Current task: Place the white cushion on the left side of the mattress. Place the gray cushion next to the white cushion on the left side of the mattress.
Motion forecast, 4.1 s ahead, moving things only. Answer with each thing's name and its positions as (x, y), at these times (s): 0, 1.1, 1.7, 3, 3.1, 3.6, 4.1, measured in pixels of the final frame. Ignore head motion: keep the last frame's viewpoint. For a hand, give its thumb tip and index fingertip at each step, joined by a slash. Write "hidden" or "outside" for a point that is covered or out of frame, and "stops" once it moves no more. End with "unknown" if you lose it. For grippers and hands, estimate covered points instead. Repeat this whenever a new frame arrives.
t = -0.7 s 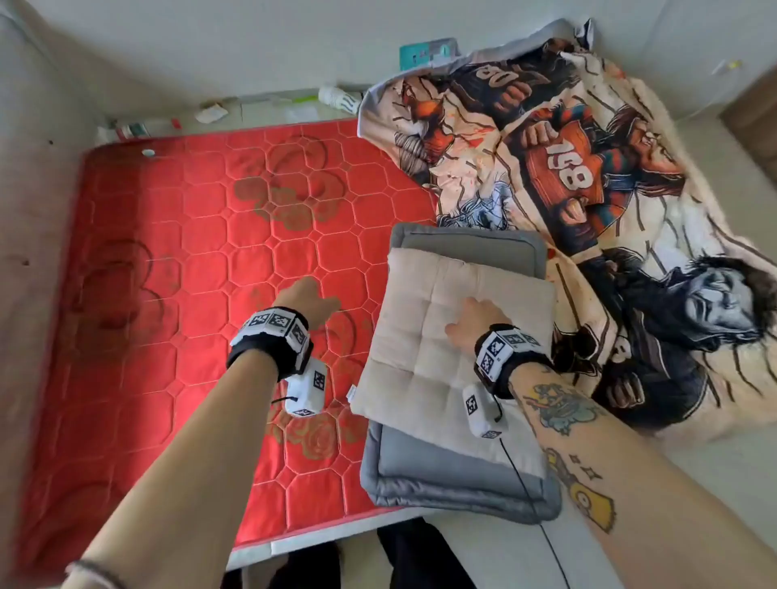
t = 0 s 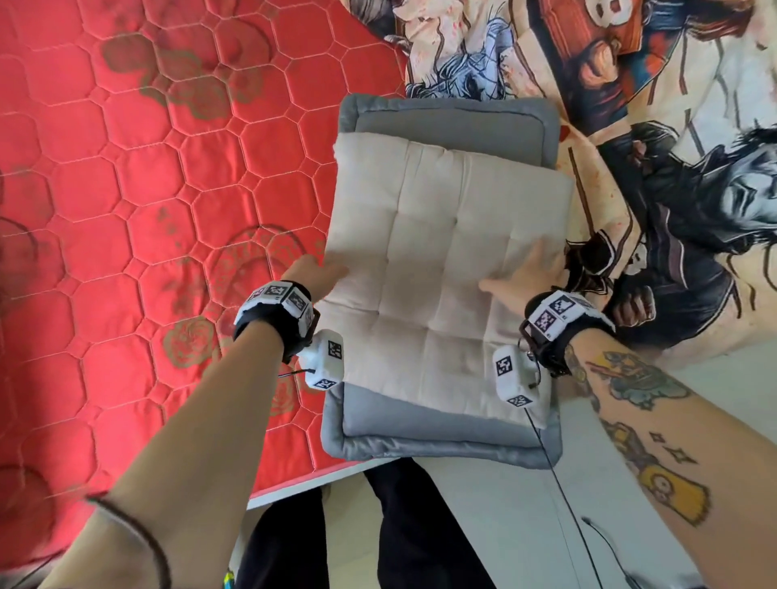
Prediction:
white tufted square cushion: (439, 277) (262, 298) (61, 366) stops
gray rectangular cushion: (443, 427) (443, 427) (443, 427) (443, 427) (443, 427) (443, 427) (425, 288)
left hand: (346, 268)/(327, 277) (149, 301)/(137, 314) outside outside outside (189, 278)/(200, 290) (334, 262)/(340, 267)
right hand: (481, 286)/(546, 239) (320, 283)/(367, 255) (83, 339)/(126, 300) (119, 320)/(166, 295) (140, 309)/(186, 286) (338, 250)/(389, 241) (503, 250)/(552, 267)

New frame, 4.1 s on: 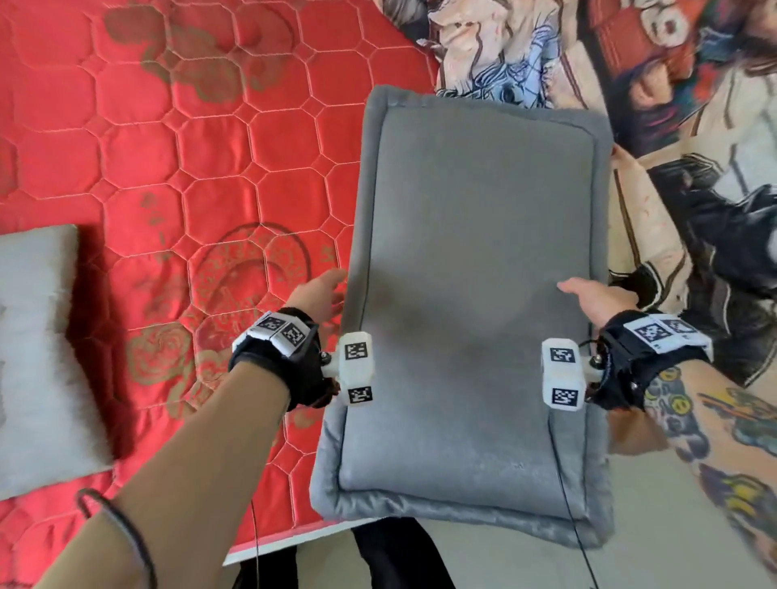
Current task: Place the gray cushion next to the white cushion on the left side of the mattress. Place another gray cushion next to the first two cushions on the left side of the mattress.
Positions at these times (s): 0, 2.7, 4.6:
gray rectangular cushion: (476, 310) outside hidden
gray rectangular cushion: (353, 219) (353, 219) (460, 335)
left hand: (350, 270)/(355, 278) outside (380, 303)/(383, 312)
right hand: (554, 275)/(604, 302) outside/(33, 334) (538, 327)/(548, 330)

